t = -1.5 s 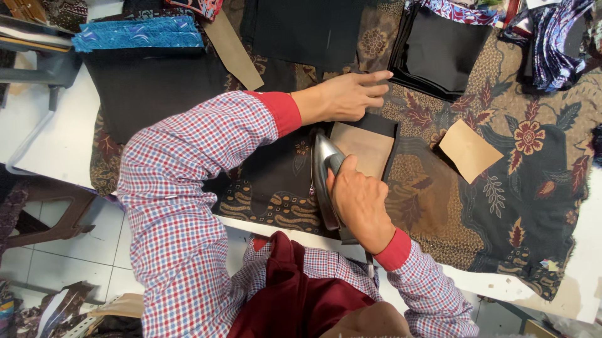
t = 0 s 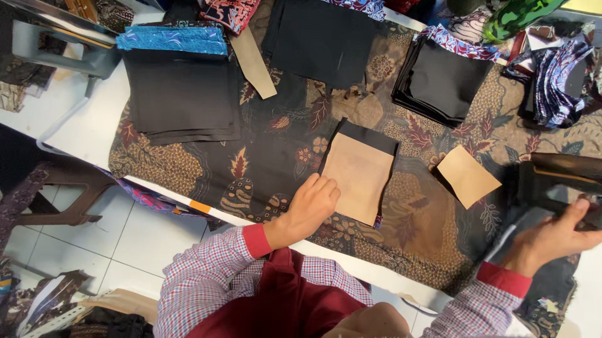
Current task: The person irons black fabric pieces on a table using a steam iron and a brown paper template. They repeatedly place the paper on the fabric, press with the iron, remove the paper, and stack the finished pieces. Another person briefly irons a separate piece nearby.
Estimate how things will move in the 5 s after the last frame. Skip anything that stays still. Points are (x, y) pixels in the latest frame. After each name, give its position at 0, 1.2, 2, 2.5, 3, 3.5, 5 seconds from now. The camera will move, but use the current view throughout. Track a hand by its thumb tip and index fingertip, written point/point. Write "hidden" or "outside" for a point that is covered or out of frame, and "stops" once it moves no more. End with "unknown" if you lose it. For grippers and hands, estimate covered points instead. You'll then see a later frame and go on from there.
small brown paper piece: (468, 176) (315, 174) (337, 138) (498, 157) stops
black fabric piece with brown template: (357, 174) (364, 163) (352, 181) (364, 172) (357, 176) stops
left hand: (328, 201)/(331, 195) (351, 219)/(350, 207) (357, 201)/(357, 189) (365, 181)/(373, 178) (375, 183)/(394, 174) (367, 195)/(391, 175) (376, 185)/(395, 170)
right hand: (579, 197)/(598, 199) (329, 190)/(305, 188) (353, 150)/(328, 144) (472, 168)/(498, 148) (400, 154)/(408, 139) (400, 153)/(405, 143) (405, 181)/(415, 160)

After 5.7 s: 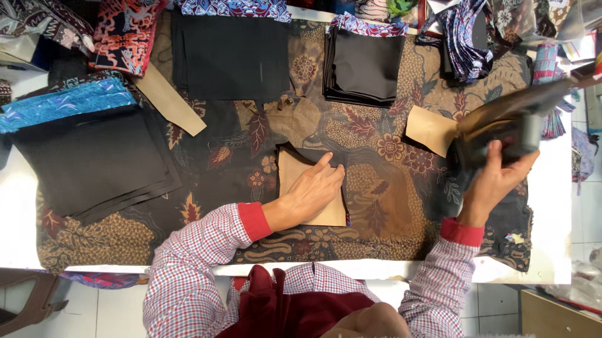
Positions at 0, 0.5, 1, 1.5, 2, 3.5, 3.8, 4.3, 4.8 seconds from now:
grey steam iron: (503, 127) (372, 179) (387, 178) (387, 178) (387, 178) (314, 142) (323, 146) (462, 157) (532, 125)
black fabric piece with brown template: (311, 186) (310, 188) (303, 188) (297, 185) (297, 185) (298, 185) (304, 186) (311, 188) (313, 187)
left hand: (325, 189)/(337, 173) (323, 193)/(336, 178) (270, 155)/(262, 149) (272, 158)/(270, 148) (274, 160)/(271, 152) (266, 159)/(262, 154) (263, 160)/(268, 145) (273, 167)/(276, 157) (277, 176)/(277, 157)
right hand: (494, 142)/(514, 137) (354, 164)/(385, 163) (288, 158)/(296, 135) (283, 146)/(285, 139) (276, 142)/(284, 139) (284, 152)/(312, 134) (296, 152)/(323, 137) (467, 135)/(472, 132) (489, 160)/(509, 162)

